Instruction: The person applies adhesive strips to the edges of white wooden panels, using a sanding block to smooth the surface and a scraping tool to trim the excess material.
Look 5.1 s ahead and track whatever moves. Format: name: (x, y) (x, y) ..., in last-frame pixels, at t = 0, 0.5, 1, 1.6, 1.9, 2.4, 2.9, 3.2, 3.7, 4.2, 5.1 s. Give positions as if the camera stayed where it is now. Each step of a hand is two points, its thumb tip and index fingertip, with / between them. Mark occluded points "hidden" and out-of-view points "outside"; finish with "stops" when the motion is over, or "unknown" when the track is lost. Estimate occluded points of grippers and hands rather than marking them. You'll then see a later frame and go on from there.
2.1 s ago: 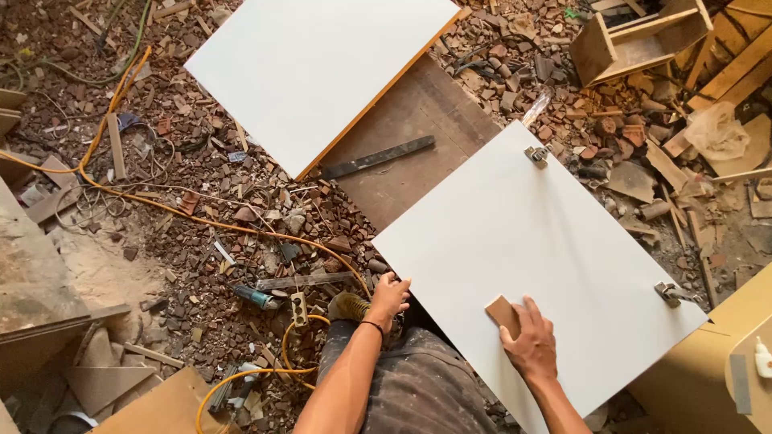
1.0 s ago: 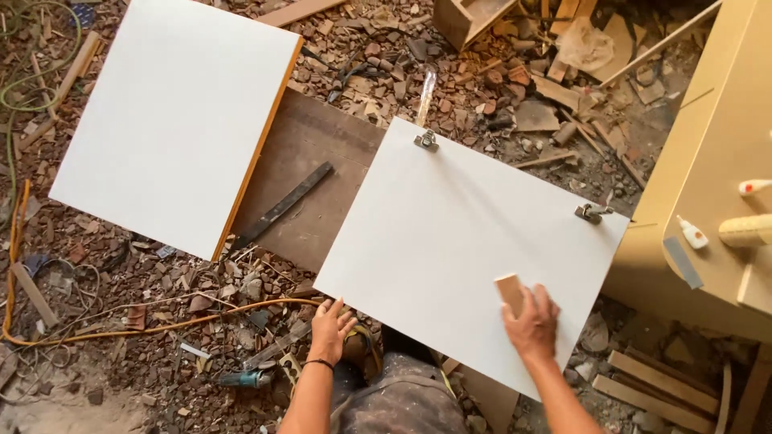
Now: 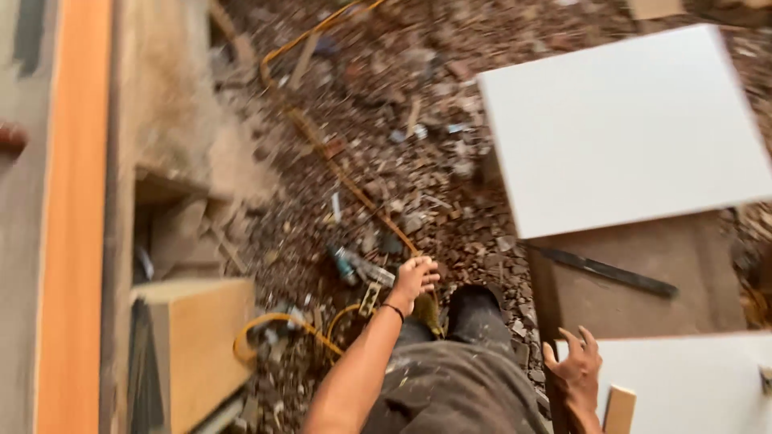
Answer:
left hand: (428, 261)/(429, 260) (363, 230)/(367, 229) (306, 106)/(315, 109) (172, 40)/(180, 43) outside/(134, 5) outside outside outside outside outside outside
right hand: (546, 349)/(563, 330) (461, 215)/(457, 202) (398, 54)/(394, 51) (237, 2)/(240, 4) outside outside outside outside outside outside outside

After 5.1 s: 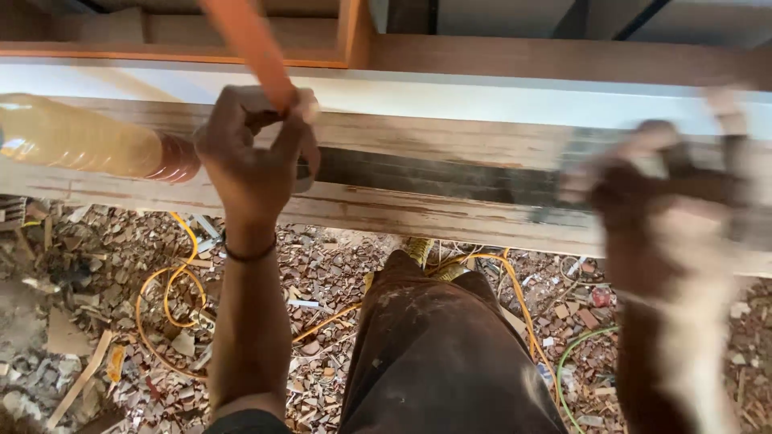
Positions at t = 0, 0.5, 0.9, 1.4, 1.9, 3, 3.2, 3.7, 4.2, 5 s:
wider black and orange edge strip: (280, 87) (90, 126) (136, 130) (183, 134) (301, 177) (298, 150) (296, 166) (265, 150) (444, 172) (478, 146)
narrow black and orange edge strip: (464, 174) (464, 174) (464, 174) (464, 174) (464, 174) (431, 143) (624, 110) outside outside (515, 178)
left hand: (304, 104)/(290, 105) (88, 114)/(90, 137) unknown
right hand: (678, 237)/(696, 177) (402, 206)/(384, 186) (414, 202)/(398, 182) (389, 168)/(384, 141) (328, 168)/(318, 146) (377, 146)/(375, 143) (529, 115)/(528, 111) outside outside (697, 192)/(698, 186)

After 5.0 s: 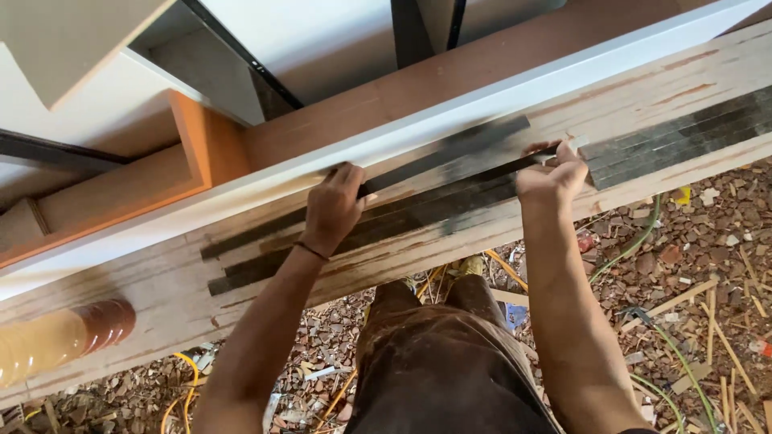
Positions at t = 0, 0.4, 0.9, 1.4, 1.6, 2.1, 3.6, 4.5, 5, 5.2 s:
bunch of long black edge strips: (688, 130) (688, 130) (688, 130) (688, 130) (688, 130) (688, 130) outside outside (752, 91) (740, 115)
left hand: (370, 190)/(358, 179) (376, 201)/(358, 185) (380, 195)/(361, 185) (382, 194)/(359, 189) (381, 206)/(359, 191) (358, 211)/(342, 202) (668, 125)/(659, 127) outside (560, 200)/(561, 202) (545, 245)/(540, 243)
right hand: (567, 145)/(566, 140) (550, 140)/(580, 129) (546, 149)/(564, 140) (518, 126)/(534, 111) (519, 122)/(532, 112) (536, 118)/(544, 109) (624, 191)/(629, 170) outside outside outside

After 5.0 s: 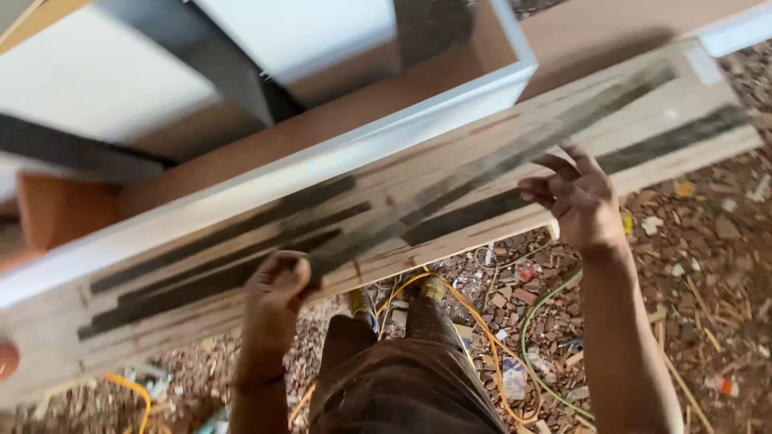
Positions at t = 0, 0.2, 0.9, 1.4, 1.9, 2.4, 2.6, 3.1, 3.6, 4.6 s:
wider black and orange edge strip: (227, 233) (227, 233) (227, 233) (227, 233) (227, 233) (227, 233) (229, 234) (230, 229) (163, 270) outside
narrow black and orange edge strip: (247, 251) (247, 251) (247, 251) (247, 251) (266, 250) (243, 238) (240, 235) (239, 226) (187, 264) outside
bunch of long black edge strips: (495, 166) (484, 189) (107, 326) (116, 396) (132, 380) (140, 400) (154, 412) outside outside outside
left hand: (309, 270)/(315, 270) (329, 305)/(331, 302) (200, 347)/(197, 320) (133, 374)/(137, 366) (153, 363)/(155, 358) (151, 389)/(151, 381) (164, 403)/(163, 396) outside outside outside
right hand: (558, 179)/(557, 152) (519, 180)/(518, 177) (194, 337)/(180, 316) (241, 260)/(233, 246) (273, 238)/(269, 235) (248, 243)/(232, 220) (249, 238)/(230, 219) (255, 220)/(256, 215) (216, 251)/(215, 243) outside

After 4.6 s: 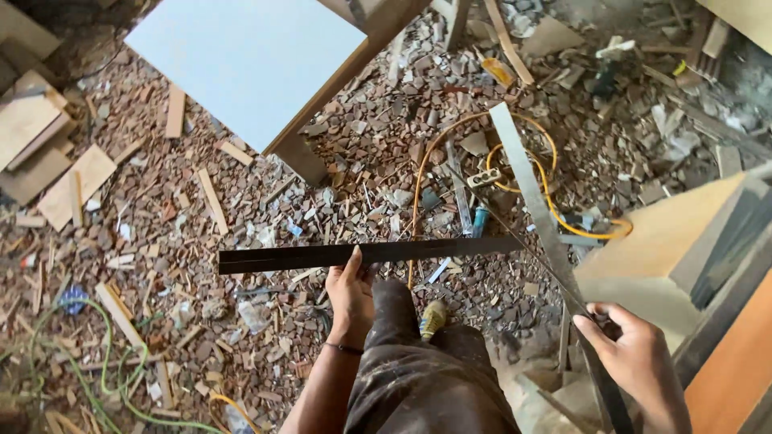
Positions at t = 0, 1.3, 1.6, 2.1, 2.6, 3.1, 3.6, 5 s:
wider black and orange edge strip: (562, 275) (427, 18) (398, 11) outside outside outside outside outside
narrow black and orange edge strip: (558, 283) (434, 29) (389, 7) outside outside outside outside outside
bunch of long black edge strips: (372, 253) (361, 83) (363, 71) (367, 25) outside stops
left hand: (354, 251)/(352, 259) (310, 27)/(313, 34) (330, 2)/(334, 9) outside outside/(334, 6) outside outside outside
right hand: (580, 323)/(590, 310) (438, 28)/(443, 28) (409, 8)/outside outside outside outside outside outside

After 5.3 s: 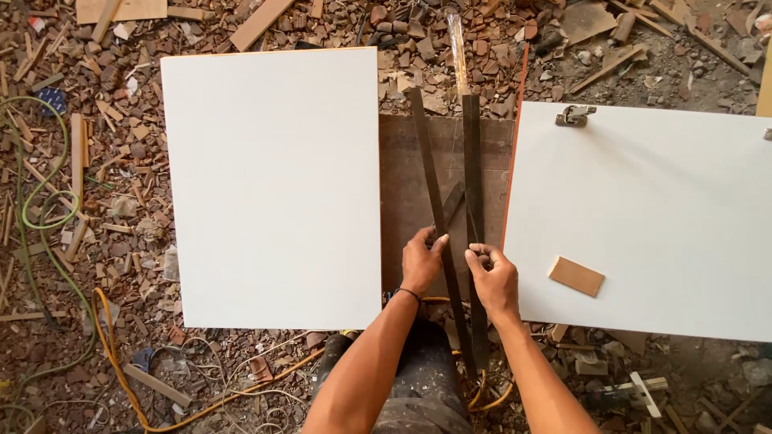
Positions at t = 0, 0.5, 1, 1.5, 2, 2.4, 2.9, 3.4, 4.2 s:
plain white panel without hinges: (276, 189) (276, 189) (290, 184) (294, 187) (296, 187) (296, 187) (294, 188) (286, 198) (284, 192)
narrow black and orange edge strip: (476, 247) (430, 271) (399, 297) (395, 303) (397, 304) (399, 305) (401, 305) (402, 316) (405, 309)
left hand: (445, 235)/(434, 229) (315, 274)/(308, 265) (201, 299)/(183, 293) (196, 297)/(190, 290) (195, 305)/(195, 293) (192, 311)/(195, 291) (187, 312)/(187, 295) (182, 306)/(174, 290) (164, 308)/(160, 300)
right hand: (468, 252)/(472, 249) (416, 286)/(415, 291) (378, 307)/(391, 299) (375, 308)/(392, 300) (377, 305)/(394, 305) (379, 306)/(392, 305) (377, 306)/(390, 306) (374, 312)/(392, 311) (382, 307)/(396, 303)

